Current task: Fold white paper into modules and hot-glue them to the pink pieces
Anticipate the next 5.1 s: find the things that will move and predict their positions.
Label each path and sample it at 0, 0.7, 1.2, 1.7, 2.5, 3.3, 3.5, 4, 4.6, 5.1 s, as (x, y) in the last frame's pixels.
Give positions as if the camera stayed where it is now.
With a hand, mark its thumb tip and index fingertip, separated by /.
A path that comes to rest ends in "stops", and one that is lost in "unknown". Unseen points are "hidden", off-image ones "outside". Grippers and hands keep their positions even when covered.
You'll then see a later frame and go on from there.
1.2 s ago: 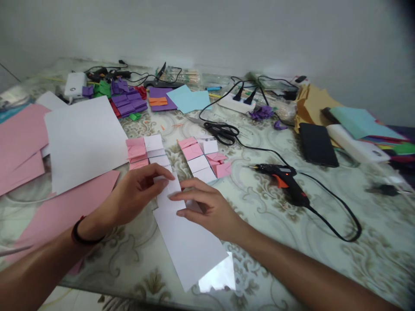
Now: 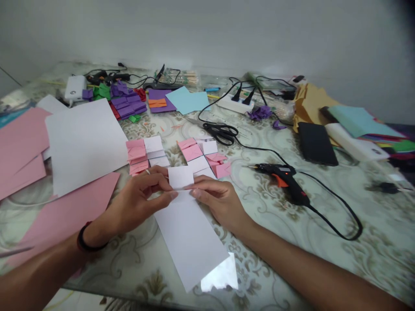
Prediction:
small folded white paper: (181, 180) (180, 181) (180, 184) (181, 185) (179, 186) (175, 202) (173, 214) (174, 212) (177, 206) (176, 202)
left hand: (177, 193)/(173, 200) (178, 193)/(174, 200) (177, 193)/(168, 204) (178, 191)/(171, 182) (178, 189)/(170, 166) (181, 204)/(176, 210) (179, 215)/(173, 223) (180, 207)/(173, 219) (183, 199)/(177, 211) (183, 197)/(178, 207)
right hand: (189, 192)/(185, 189) (187, 192)/(195, 194) (186, 194)/(197, 197) (186, 192)/(199, 196) (187, 189)/(190, 194) (182, 201)/(189, 207) (178, 213)/(188, 217) (179, 209)/(190, 212) (178, 206)/(187, 213) (179, 208)/(187, 217)

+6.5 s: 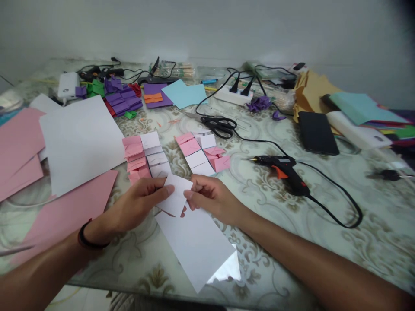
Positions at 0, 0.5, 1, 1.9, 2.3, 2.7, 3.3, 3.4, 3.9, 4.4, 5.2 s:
small folded white paper: (175, 194) (177, 198) (179, 200) (178, 200) (179, 198) (176, 198) (184, 188) (185, 185) (183, 190) (182, 187) (182, 182)
left hand: (179, 188)/(185, 205) (179, 196)/(172, 209) (177, 194)/(168, 212) (175, 191)/(158, 211) (177, 197)/(162, 212) (174, 193)/(157, 213) (163, 187)/(181, 174) (161, 183)/(171, 167) (176, 201)/(176, 208) (167, 201)/(165, 208) (169, 185)/(168, 198)
right hand: (182, 192)/(193, 201) (181, 197)/(185, 200) (180, 200)/(183, 199) (178, 194)/(189, 202) (178, 199)/(183, 200) (180, 203)/(187, 200) (184, 191)/(191, 197) (183, 190)/(192, 196) (177, 207)/(182, 206) (183, 205)/(192, 201) (185, 196)/(181, 176)

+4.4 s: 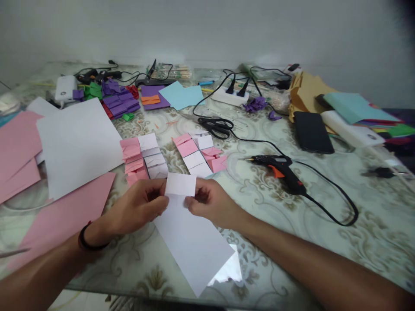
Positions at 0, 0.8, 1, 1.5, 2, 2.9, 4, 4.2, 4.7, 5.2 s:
small folded white paper: (180, 188) (179, 183) (176, 191) (169, 189) (168, 193) (174, 179) (169, 185) (174, 195) (174, 197) (175, 202)
left hand: (166, 202)/(163, 210) (167, 186)/(166, 199) (167, 185)/(176, 181) (167, 181)/(168, 177) (173, 195)/(173, 184) (174, 195)/(174, 191) (175, 194)/(171, 173) (175, 197)/(169, 197) (173, 194)/(170, 200) (178, 195)/(173, 206)
right hand: (181, 206)/(190, 202) (182, 197)/(179, 177) (183, 200)/(176, 186) (176, 210)/(169, 196) (174, 211)/(173, 207) (180, 190)/(180, 193) (178, 191)/(184, 193) (178, 193)/(182, 188) (179, 192)/(187, 198) (177, 195)/(185, 198)

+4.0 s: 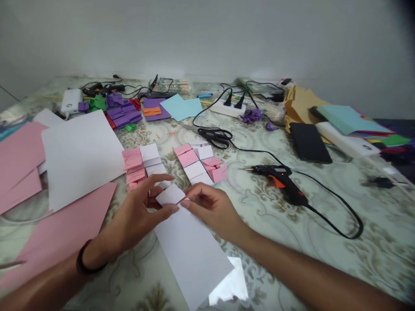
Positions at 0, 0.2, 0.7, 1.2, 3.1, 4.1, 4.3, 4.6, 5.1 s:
small folded white paper: (171, 196) (176, 207) (176, 209) (177, 214) (176, 211) (177, 215) (177, 216) (179, 217) (160, 192)
left hand: (176, 205)/(173, 183) (177, 208)/(170, 208) (175, 206)/(171, 212) (180, 207)/(174, 218) unknown
right hand: (180, 202)/(185, 204) (179, 204)/(184, 199) (181, 203)/(189, 210) (179, 207)/(187, 210) (175, 215)/(179, 223) (176, 219)/(190, 220) (178, 216)/(186, 219) (177, 217)/(185, 218) (185, 206)/(190, 213)

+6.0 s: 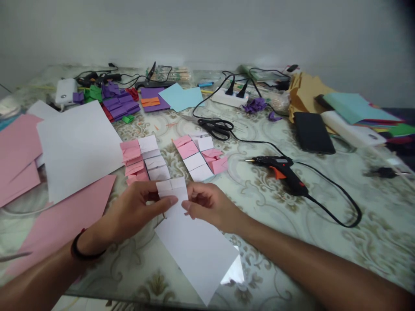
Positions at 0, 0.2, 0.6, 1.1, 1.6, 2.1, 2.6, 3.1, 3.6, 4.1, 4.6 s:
small folded white paper: (173, 195) (178, 205) (176, 201) (168, 195) (182, 195) (185, 198) (187, 196) (186, 197) (186, 196) (179, 200) (177, 195)
left hand: (177, 197)/(177, 206) (181, 209)/(180, 218) (180, 202)/(178, 214) (172, 197)/(170, 208) (179, 204)/(183, 208) (175, 211)/(183, 209) (172, 199)/(169, 201) (172, 199)/(167, 206) (176, 201)/(168, 212) (172, 189)/(173, 188) (171, 193)/(171, 186)
right hand: (178, 209)/(189, 208) (181, 222)/(182, 220) (182, 217)/(189, 214) (182, 204)/(187, 205) (177, 209)/(176, 203) (183, 213)/(183, 213) (184, 210)/(186, 210) (184, 211)/(185, 211) (180, 209)/(185, 209) (182, 194)/(180, 190) (179, 191)/(180, 191)

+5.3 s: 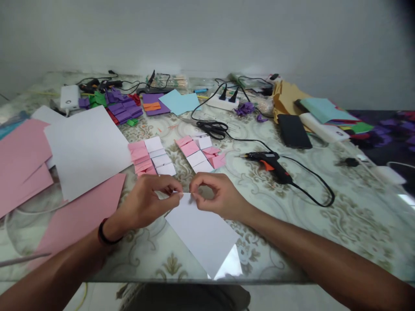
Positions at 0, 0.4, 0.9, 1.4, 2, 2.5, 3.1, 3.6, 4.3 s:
small folded white paper: (185, 200) (189, 202) (188, 203) (192, 195) (188, 194) (186, 200) (186, 198) (190, 202) (188, 190)
left hand: (179, 193)/(181, 198) (184, 194)/(187, 199) (183, 198)/(185, 201) (185, 187)/(182, 189) (186, 195)/(183, 203) (183, 202)/(179, 210) (182, 201)/(178, 208) (174, 200)/(162, 205) (181, 182)/(182, 180)
right hand: (194, 196)/(194, 195) (193, 198)/(193, 196) (191, 199)/(194, 203) (193, 190)/(196, 193) (190, 198)/(191, 197) (191, 208)/(199, 204) (187, 204)/(194, 204) (189, 205)/(201, 205) (192, 195)/(187, 185)

